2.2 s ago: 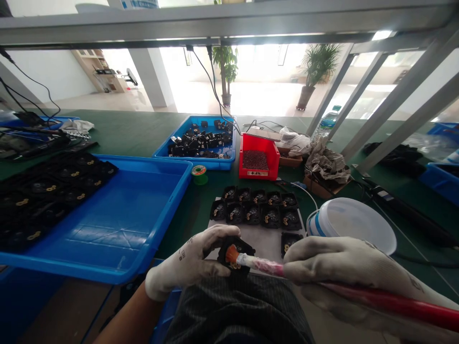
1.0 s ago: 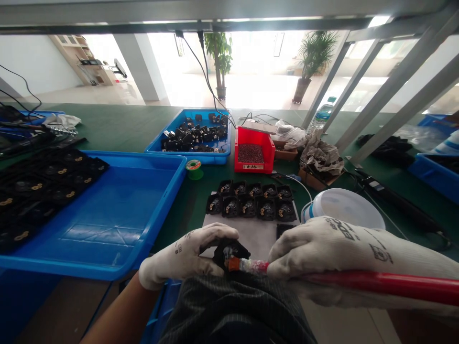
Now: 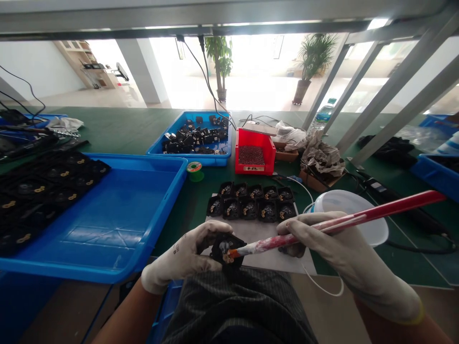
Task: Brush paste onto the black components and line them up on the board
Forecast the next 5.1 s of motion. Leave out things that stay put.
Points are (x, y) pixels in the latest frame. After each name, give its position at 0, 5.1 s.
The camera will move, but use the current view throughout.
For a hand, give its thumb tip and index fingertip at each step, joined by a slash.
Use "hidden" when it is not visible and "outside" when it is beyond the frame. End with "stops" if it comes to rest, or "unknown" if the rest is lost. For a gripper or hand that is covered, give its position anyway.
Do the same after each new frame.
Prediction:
red-handled paintbrush: (330, 226) (440, 225)
black square component: (228, 251) (273, 236)
right hand: (287, 220)/(280, 233) (381, 200)/(370, 212)

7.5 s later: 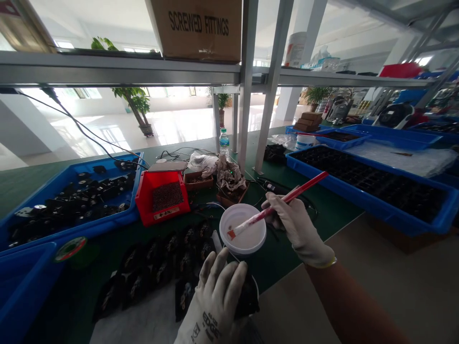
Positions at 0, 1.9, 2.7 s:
red-handled paintbrush: (276, 205) outside outside
black square component: (245, 294) (134, 331) outside
left hand: (241, 299)/(243, 265) (153, 341)/(103, 302) outside/(152, 317)
right hand: (266, 191)/(264, 209) outside outside

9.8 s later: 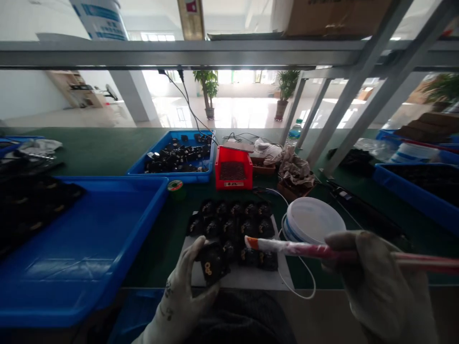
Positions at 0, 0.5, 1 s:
red-handled paintbrush: (348, 255) (268, 295) (266, 308)
left hand: (210, 272)/(201, 238) (215, 273)/(204, 239) (209, 296)/(200, 237)
right hand: (350, 231)/(330, 243) (267, 284)/(249, 285) (264, 304)/(247, 314)

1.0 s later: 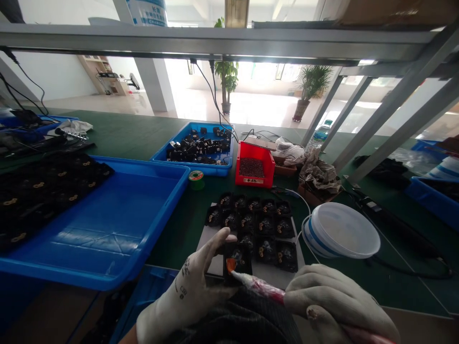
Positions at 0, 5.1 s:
black square component: (237, 262) (225, 242)
left hand: (230, 286)/(226, 228) (193, 245)/(212, 222)

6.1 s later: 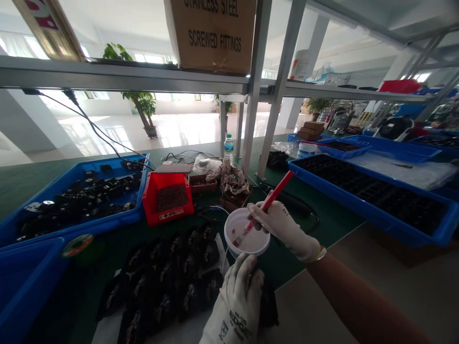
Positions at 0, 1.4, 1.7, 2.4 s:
red-handled paintbrush: (263, 209) outside outside (232, 305)
black square component: hidden (174, 323) (166, 329) outside
right hand: (243, 206)/(248, 221) outside outside (210, 278)/(213, 307)

